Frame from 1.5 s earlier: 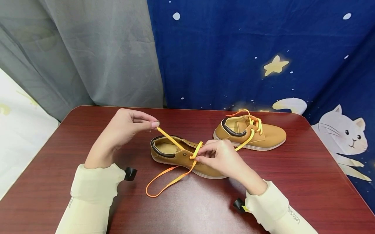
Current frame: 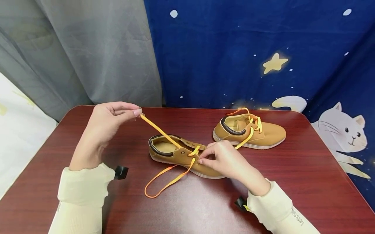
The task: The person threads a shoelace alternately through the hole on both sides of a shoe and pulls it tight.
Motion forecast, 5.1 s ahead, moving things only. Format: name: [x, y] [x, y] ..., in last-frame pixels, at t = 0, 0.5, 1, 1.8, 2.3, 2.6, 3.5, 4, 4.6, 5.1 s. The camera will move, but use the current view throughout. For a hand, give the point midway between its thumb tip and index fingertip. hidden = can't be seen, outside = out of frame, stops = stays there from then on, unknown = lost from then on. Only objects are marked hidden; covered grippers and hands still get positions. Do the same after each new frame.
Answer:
yellow-orange shoelace: [193, 154] [193, 153] [191, 154] [192, 154] [182, 171] [181, 157] [193, 140] [193, 139] [192, 140] [194, 143]
left hand: [136, 110] [147, 121] [153, 126] [167, 131] [180, 141] [182, 153] [184, 156] [181, 126] [188, 121] [193, 124]
right hand: [195, 162] [196, 163] [187, 168] [184, 180] [178, 179] [182, 165] [199, 130] [201, 134] [199, 148] [194, 146]

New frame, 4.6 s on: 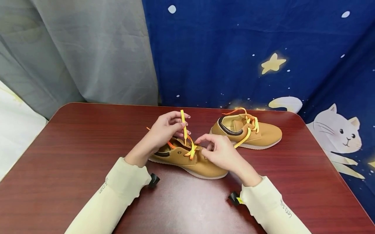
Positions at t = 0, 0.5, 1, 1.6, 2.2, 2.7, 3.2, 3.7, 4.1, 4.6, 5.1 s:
left hand: [184, 121] [190, 124] [188, 127] [188, 127] [187, 129] [191, 132] [193, 135] [192, 139] [190, 139] [190, 138] [188, 143]
right hand: [196, 148] [191, 146] [189, 145] [187, 145] [189, 148] stops

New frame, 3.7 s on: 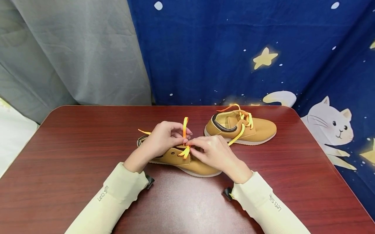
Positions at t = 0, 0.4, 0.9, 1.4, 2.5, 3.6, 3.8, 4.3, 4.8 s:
left hand: [185, 138] [184, 138] [183, 137] [182, 143] [175, 135] [173, 132] [173, 132] [182, 128] [185, 139]

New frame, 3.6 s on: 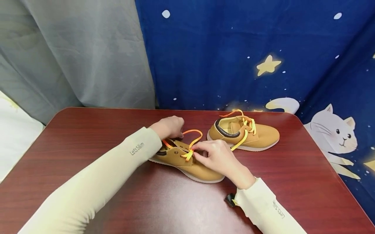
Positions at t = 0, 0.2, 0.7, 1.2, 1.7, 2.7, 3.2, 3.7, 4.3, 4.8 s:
left hand: [176, 136] [176, 136] [186, 132] [188, 143] [186, 144] [185, 148] [184, 151] [183, 149] [182, 147] [178, 145]

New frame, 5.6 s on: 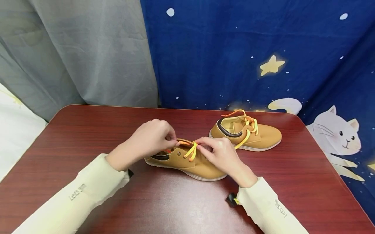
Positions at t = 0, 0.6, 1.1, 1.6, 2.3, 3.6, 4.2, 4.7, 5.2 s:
yellow-orange shoelace: [193, 148] [189, 148] [187, 146] [185, 146] [179, 147] [171, 154] [174, 151] [179, 139] [181, 139]
left hand: [171, 146] [146, 147] [125, 147] [99, 153] [79, 163] [156, 204] [163, 169] [176, 138] [178, 141]
right hand: [193, 146] [196, 150] [195, 147] [196, 147] [195, 146] [195, 147] [195, 149] [185, 150] [179, 157]

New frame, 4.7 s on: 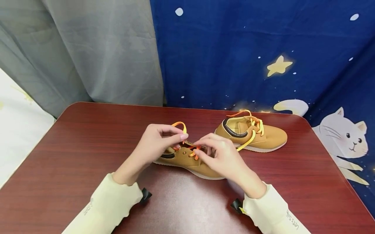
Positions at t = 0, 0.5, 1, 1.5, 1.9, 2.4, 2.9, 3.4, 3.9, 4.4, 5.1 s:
yellow-orange shoelace: [185, 138] [186, 138] [187, 140] [186, 142] [189, 143] [190, 143] [189, 150] [183, 152] [175, 157] [180, 164] [179, 163]
left hand: [182, 137] [183, 140] [183, 148] [182, 153] [181, 160] [184, 155] [179, 151] [160, 156] [100, 177] [132, 202] [152, 181]
right hand: [191, 149] [184, 156] [185, 157] [185, 157] [186, 157] [186, 156] [185, 156] [185, 156] [185, 156] [188, 149] [188, 146]

